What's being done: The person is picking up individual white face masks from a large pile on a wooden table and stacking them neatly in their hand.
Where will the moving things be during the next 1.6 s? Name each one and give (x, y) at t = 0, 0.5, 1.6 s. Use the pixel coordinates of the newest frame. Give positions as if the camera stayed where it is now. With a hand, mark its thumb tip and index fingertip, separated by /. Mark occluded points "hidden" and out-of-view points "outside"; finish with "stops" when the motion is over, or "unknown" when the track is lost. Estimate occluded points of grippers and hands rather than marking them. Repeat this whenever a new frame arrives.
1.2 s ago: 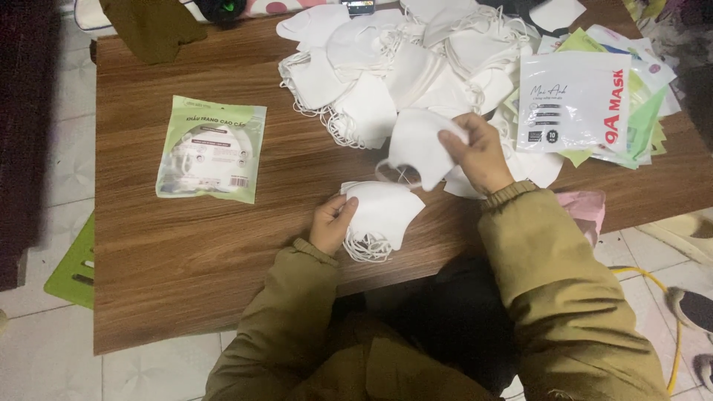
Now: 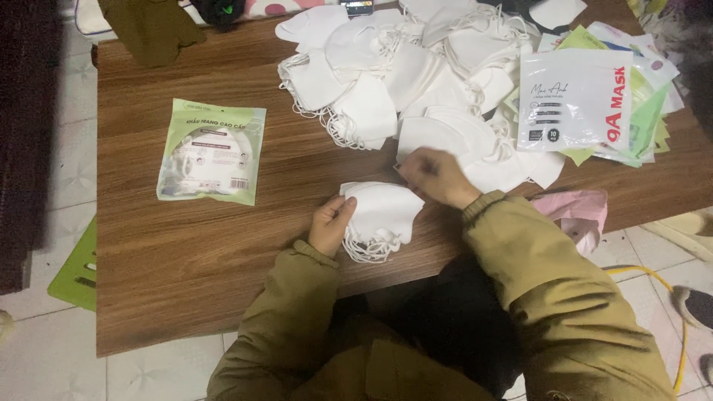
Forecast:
right hand: (404, 173)/(404, 169) (438, 155)/(448, 118) (440, 151)/(444, 136)

